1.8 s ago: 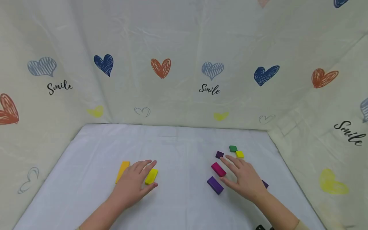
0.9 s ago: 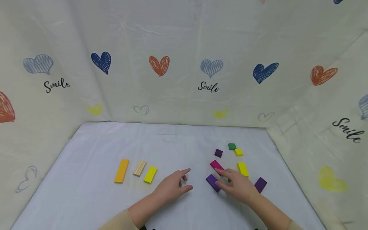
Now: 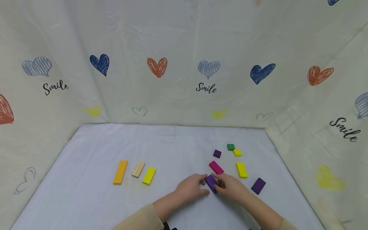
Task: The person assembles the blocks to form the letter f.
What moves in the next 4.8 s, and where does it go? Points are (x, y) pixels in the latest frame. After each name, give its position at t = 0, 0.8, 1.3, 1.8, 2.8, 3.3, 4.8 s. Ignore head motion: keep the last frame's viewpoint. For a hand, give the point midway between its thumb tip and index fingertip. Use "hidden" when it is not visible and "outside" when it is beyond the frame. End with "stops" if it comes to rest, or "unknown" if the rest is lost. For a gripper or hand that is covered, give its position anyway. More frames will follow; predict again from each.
purple rectangular block: (212, 184) (209, 184) (202, 184) (186, 186) (180, 189) stops
left hand: (213, 185) (211, 185) (205, 186) (190, 188) (183, 190) (183, 190) (157, 173)
right hand: (217, 184) (214, 183) (208, 184) (193, 188) (186, 190) stops

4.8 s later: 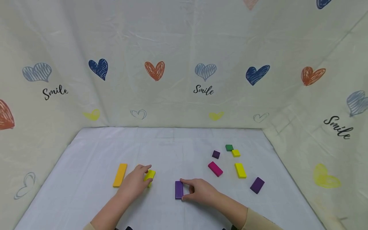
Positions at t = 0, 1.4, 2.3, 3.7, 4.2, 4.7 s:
yellow rectangular block: (150, 176) (152, 177) (156, 180) (177, 173) stops
left hand: (156, 175) (157, 176) (161, 175) (181, 170) stops

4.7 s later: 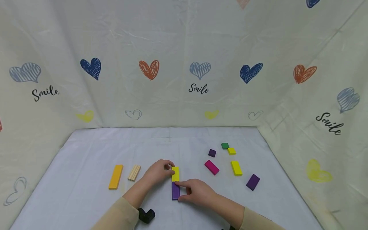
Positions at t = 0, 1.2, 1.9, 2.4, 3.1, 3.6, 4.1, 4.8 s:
long orange block: (116, 177) (116, 177) (116, 177) (116, 177) (116, 177) (117, 176) (116, 174) (133, 156)
left hand: (179, 171) (179, 176) (158, 169) (126, 169) (122, 172) (123, 169) (119, 165) (136, 147)
right hand: (180, 193) (181, 185) stops

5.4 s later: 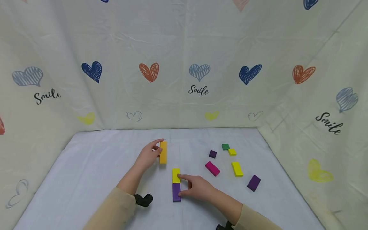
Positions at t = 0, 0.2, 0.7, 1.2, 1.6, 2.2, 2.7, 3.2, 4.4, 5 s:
long orange block: (163, 153) (169, 153) (175, 156) (176, 158) (175, 159) (177, 162) stops
left hand: (167, 144) (173, 145) (179, 149) (179, 151) (179, 153) (180, 157) (181, 158) (182, 162) (159, 161) (142, 172)

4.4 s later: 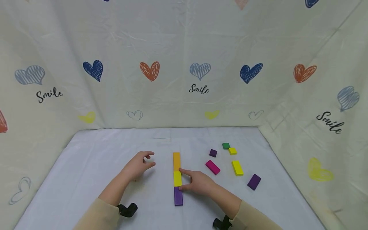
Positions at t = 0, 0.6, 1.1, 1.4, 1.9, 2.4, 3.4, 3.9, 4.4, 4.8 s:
natural wood block: (135, 172) (135, 172) (136, 172) (137, 172) (145, 168) (160, 158) (166, 156) stops
left hand: (159, 159) (142, 171) (141, 173) (141, 174) (149, 168) (165, 159) (172, 156) stops
right hand: (183, 180) (183, 181) (183, 181) (183, 181) (183, 180) (183, 181) (183, 181) (183, 180) (187, 178) (198, 170)

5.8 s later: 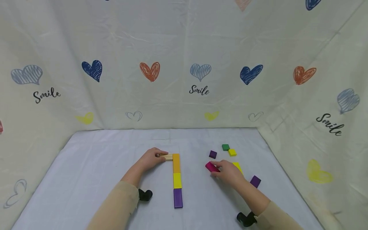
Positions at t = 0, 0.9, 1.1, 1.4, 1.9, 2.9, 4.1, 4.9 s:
magenta rectangular block: (212, 168) (210, 164) (206, 162) (196, 158) (188, 157) stops
right hand: (216, 170) (214, 166) (210, 164) (201, 160) (193, 158) (189, 159) (215, 155) (241, 167)

